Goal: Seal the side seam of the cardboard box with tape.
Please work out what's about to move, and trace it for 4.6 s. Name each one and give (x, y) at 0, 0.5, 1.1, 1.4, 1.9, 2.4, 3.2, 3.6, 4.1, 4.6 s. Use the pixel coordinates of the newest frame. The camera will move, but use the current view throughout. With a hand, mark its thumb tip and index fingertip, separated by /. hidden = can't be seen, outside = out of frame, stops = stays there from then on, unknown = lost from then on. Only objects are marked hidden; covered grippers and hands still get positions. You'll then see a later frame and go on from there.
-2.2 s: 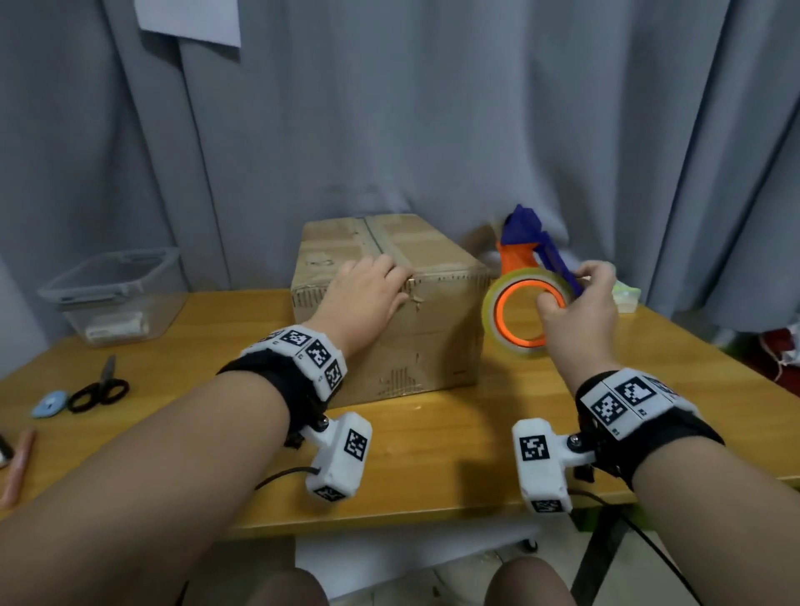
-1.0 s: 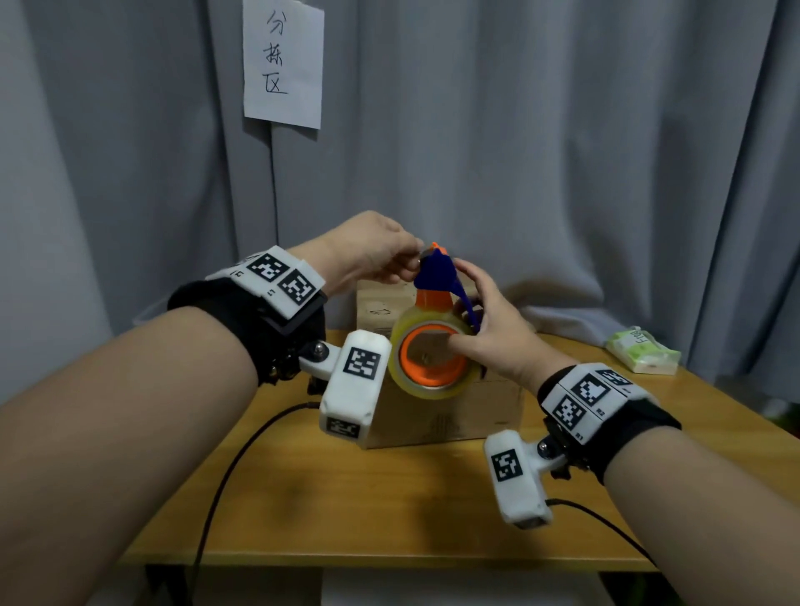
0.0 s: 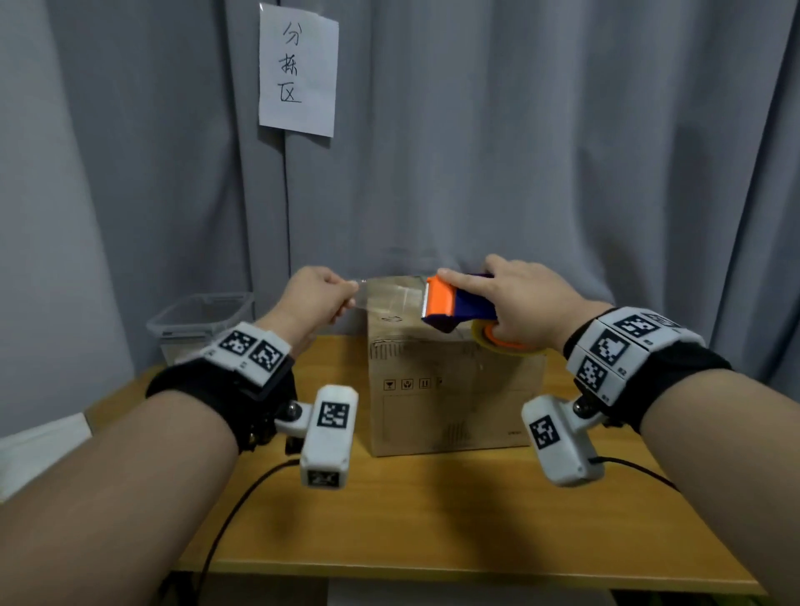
brown cardboard box: (452, 367) (452, 367) (452, 367) (452, 367) (452, 367) (452, 367) (432, 372) stops
blue and orange tape dispenser with tape roll: (479, 310) (457, 321) (451, 324) (447, 325) (445, 322) (444, 322) (444, 322) (444, 322) (445, 321) (454, 322)
left hand: (358, 283)/(355, 295) (333, 311)/(323, 326) (330, 331)/(322, 341) (334, 347)/(330, 357) (362, 367)/(357, 381) (368, 370)/(371, 393) (361, 342)/(367, 336) (376, 367)/(387, 327) (384, 354)/(386, 324) (386, 354)/(394, 343)
right hand: (480, 314)/(440, 259) (455, 294)/(407, 272) (448, 305)/(398, 288) (440, 313)/(403, 296) (429, 315)/(434, 303) (433, 307)/(428, 294) (427, 314)/(423, 297) (424, 317)/(423, 296) (427, 313)/(421, 295) (446, 302)/(415, 287)

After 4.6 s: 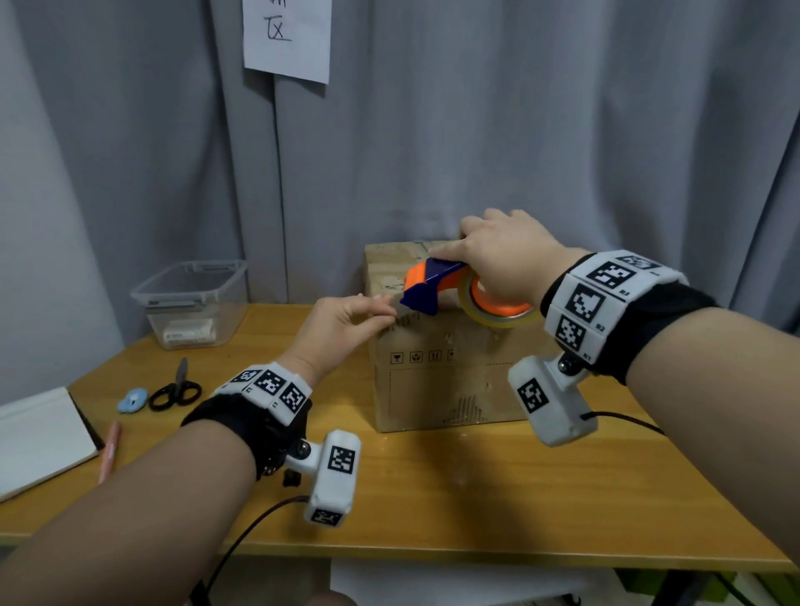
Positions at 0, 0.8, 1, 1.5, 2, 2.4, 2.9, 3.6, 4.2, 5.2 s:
brown cardboard box: (445, 340) (451, 334) (452, 334) (430, 333) (415, 335) (417, 333) (413, 334) (399, 337) (400, 337) (407, 334)
blue and orange tape dispenser with tape roll: (468, 289) (483, 278) (487, 290) (455, 286) (444, 272) (477, 284) (475, 286) (497, 277) (496, 301) (556, 313)
left hand: (392, 323)/(401, 311) (388, 328)/(387, 285) (394, 324)/(390, 286) (377, 321)/(385, 300) (359, 310)/(368, 291) (361, 305)/(367, 297) (395, 311)/(405, 296) (371, 316)/(372, 297) (378, 324)/(382, 289) (415, 324)/(418, 294)
right hand: (459, 267)/(424, 250) (474, 247)/(424, 239) (455, 289)/(429, 257) (426, 286)/(405, 252) (443, 244)/(388, 236) (478, 262)/(423, 252) (466, 273)/(417, 260) (494, 256)/(436, 242) (500, 282)/(443, 272) (558, 293)/(495, 278)

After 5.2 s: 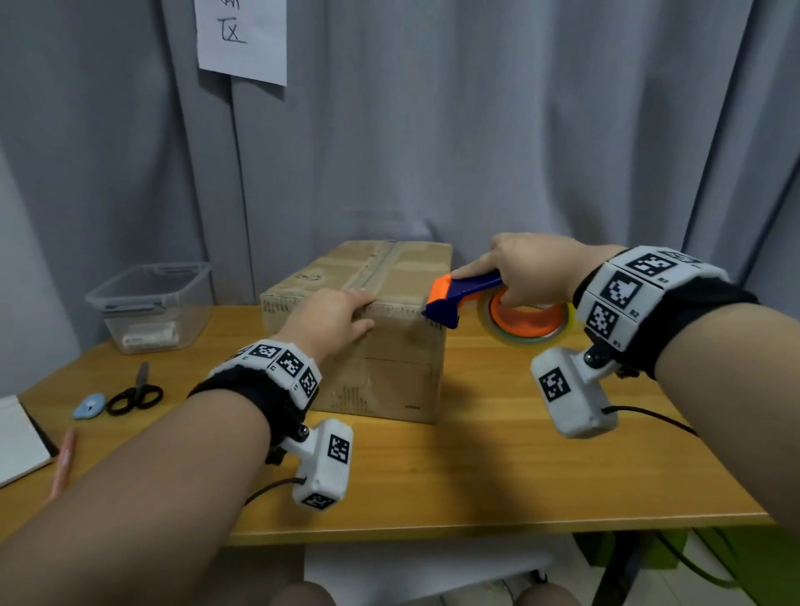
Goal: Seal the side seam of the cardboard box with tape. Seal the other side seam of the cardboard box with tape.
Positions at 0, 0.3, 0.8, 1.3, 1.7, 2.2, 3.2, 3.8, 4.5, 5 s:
blue and orange tape dispenser with tape roll: (498, 304) (508, 305) (523, 301) (611, 319) (614, 378) (617, 398) (559, 419) (552, 378) (480, 371) (480, 371)
left hand: (371, 319)/(375, 290) (404, 327)/(410, 289) (416, 325)/(429, 299) (431, 325)/(436, 292) (441, 328)/(433, 295) (449, 336)/(432, 297) (446, 331)/(431, 297) (455, 332)/(430, 300) (458, 330)/(432, 299) (339, 322)/(333, 284)
right hand: (499, 284)/(443, 272) (498, 282)/(443, 267) (499, 282)/(446, 262) (574, 307)/(531, 272) (586, 369)/(555, 323) (575, 389)/(555, 339) (552, 395)/(539, 389) (534, 369)/(537, 352) (496, 336)/(504, 287) (406, 321)/(410, 300)

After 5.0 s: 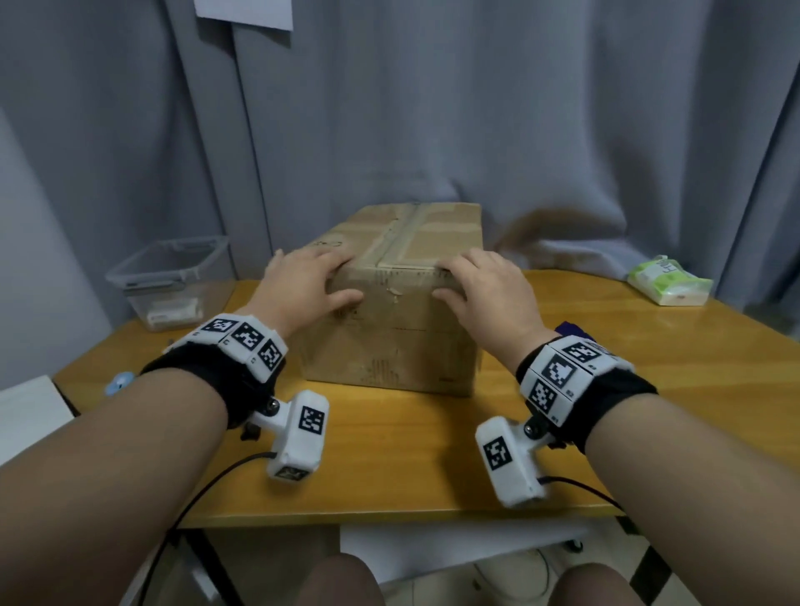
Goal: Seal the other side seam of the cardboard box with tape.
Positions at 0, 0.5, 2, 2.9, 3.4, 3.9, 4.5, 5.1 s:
brown cardboard box: (394, 297) (421, 294) (420, 296) (419, 293) stops
left hand: (364, 292)/(356, 250) (355, 286)/(356, 256) (365, 283)/(372, 252) (423, 254)/(406, 259) (440, 239)/(416, 265) (454, 281)/(416, 261) (479, 270)/(451, 254) (505, 283)/(487, 248)
right hand: (438, 288)/(442, 264) (441, 287)/(443, 264) (380, 259)/(393, 254) (453, 298)/(449, 244) (470, 287)/(467, 259) (472, 276)/(474, 277) (527, 268)/(522, 243) (519, 296)/(537, 241)

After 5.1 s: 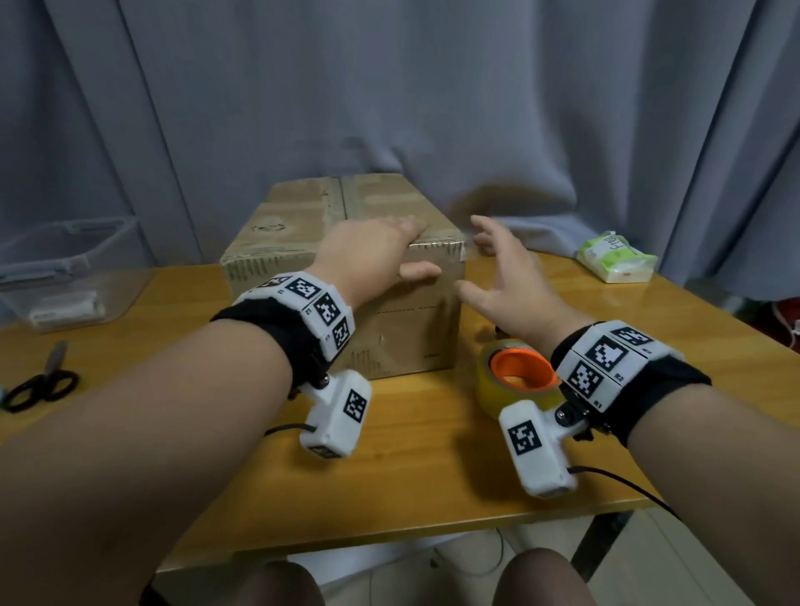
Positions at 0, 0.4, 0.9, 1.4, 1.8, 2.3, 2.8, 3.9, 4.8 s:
left hand: (438, 267)/(420, 227) (450, 244)/(447, 223) (450, 245)/(444, 222) (468, 245)/(442, 231) (469, 250)/(441, 234) (437, 260)/(436, 228) (436, 266)/(430, 232) (431, 261)/(435, 221) (442, 331)/(421, 229)
right hand: (454, 282)/(473, 219) (485, 283)/(483, 284) (474, 291)/(473, 293) (494, 291)/(486, 264) (476, 254)/(464, 248) (445, 265)/(459, 245) (438, 319)/(465, 330) (446, 336)/(448, 342) (464, 304)/(461, 243)

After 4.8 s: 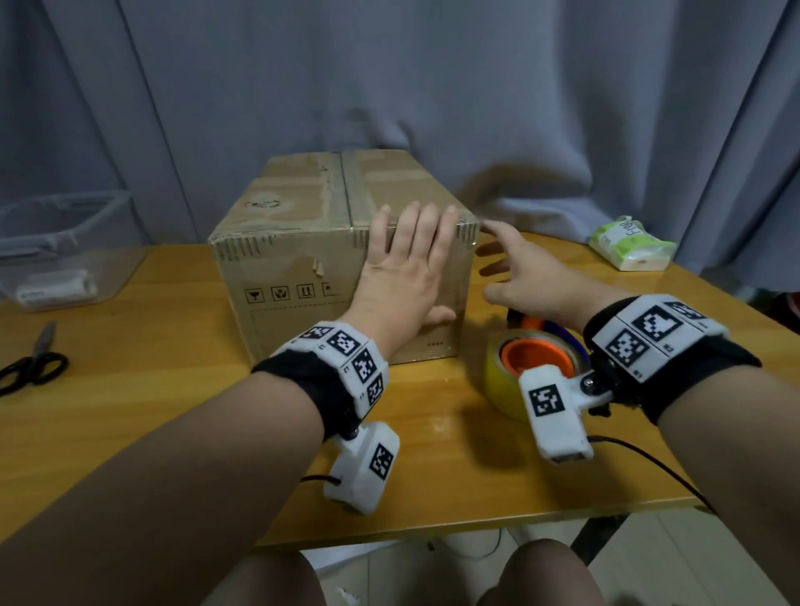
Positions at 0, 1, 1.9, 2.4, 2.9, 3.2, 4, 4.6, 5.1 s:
brown cardboard box: (345, 257) (343, 261) (297, 262) (344, 250) (336, 250) (330, 269) (268, 293) (357, 274) (357, 273)
blue and orange tape dispenser with tape roll: (534, 357) (534, 357) (534, 357) (534, 357) (534, 357) (534, 357) (534, 357) (529, 350) (501, 148)
left hand: (450, 319)/(431, 209) (274, 241)/(266, 215) (366, 255)/(344, 228) (267, 193)/(254, 202) (227, 215)/(222, 236) (218, 180)/(244, 185) (325, 261)/(302, 221) (420, 235)/(387, 220) outside/(379, 116)
right hand: (474, 291)/(472, 226) (454, 222)/(452, 214) (342, 276)/(390, 238) (479, 227)/(467, 201) (364, 216)/(390, 209) (228, 263)/(292, 247) (403, 265)/(398, 253) (541, 347)/(564, 336) (502, 162)/(519, 70)

